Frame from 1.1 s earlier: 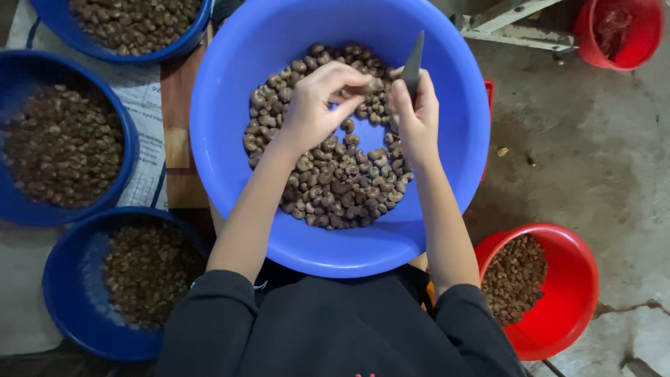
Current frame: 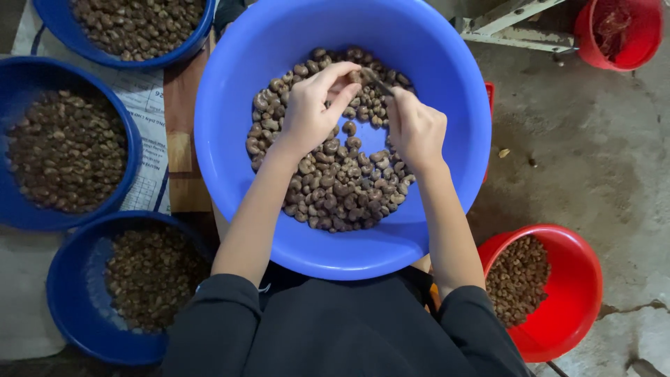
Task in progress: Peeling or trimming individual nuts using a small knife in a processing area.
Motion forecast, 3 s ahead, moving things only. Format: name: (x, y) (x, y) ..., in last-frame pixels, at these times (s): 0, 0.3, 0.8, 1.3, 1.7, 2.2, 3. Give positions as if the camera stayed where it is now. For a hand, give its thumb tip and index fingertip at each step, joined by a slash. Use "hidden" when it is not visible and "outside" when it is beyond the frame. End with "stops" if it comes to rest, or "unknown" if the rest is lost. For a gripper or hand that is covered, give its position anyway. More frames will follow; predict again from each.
small dark knife: (381, 85) (401, 73) (403, 77) (396, 83) (399, 87) (405, 83) (405, 78)
brown cashew nut: (356, 76) (382, 88) (370, 79) (365, 78) (369, 81) (373, 85) (369, 92)
left hand: (356, 87)/(359, 69) (371, 108)/(376, 95) (368, 90)/(379, 87) (368, 90)/(370, 80) (378, 121)/(375, 102) (369, 95)/(372, 82) (368, 104)/(374, 88)
right hand: (390, 99)/(392, 91) (389, 96)/(386, 87) (411, 97)/(406, 87) (403, 97)/(401, 86) (378, 104)/(386, 91) (410, 96)/(402, 85) (408, 93)/(403, 91)

